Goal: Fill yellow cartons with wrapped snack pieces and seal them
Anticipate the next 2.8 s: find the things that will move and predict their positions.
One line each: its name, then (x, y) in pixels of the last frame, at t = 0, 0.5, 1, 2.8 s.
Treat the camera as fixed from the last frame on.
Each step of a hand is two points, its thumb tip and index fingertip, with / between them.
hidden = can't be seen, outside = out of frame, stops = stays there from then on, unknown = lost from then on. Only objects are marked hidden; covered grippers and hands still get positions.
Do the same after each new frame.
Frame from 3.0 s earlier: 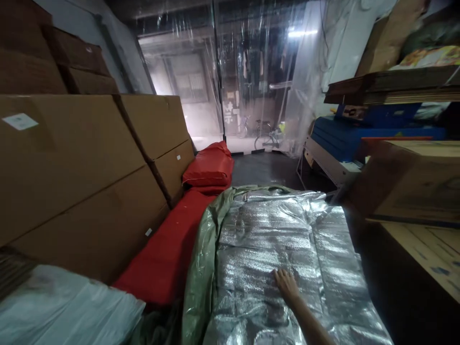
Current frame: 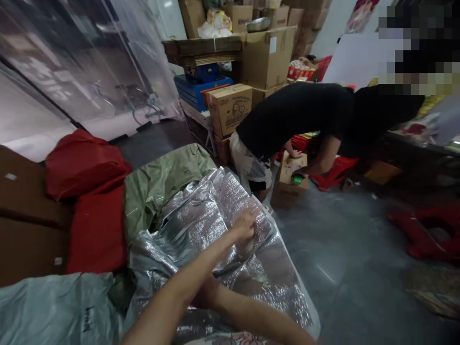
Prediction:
silver foil insulated bag: (230, 259) (215, 260) (210, 275) (228, 284)
left hand: (251, 227)/(259, 219) (231, 228)/(240, 227) (190, 238)/(194, 240) (227, 222)/(231, 221)

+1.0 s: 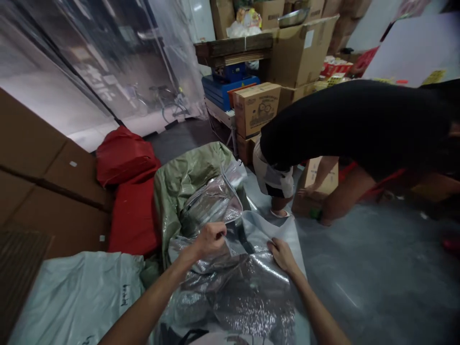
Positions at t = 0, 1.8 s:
silver foil insulated bag: (241, 278) (261, 292)
left hand: (222, 238)/(226, 241) (261, 228)/(265, 227)
right hand: (269, 241)/(269, 249) (288, 277)/(278, 266)

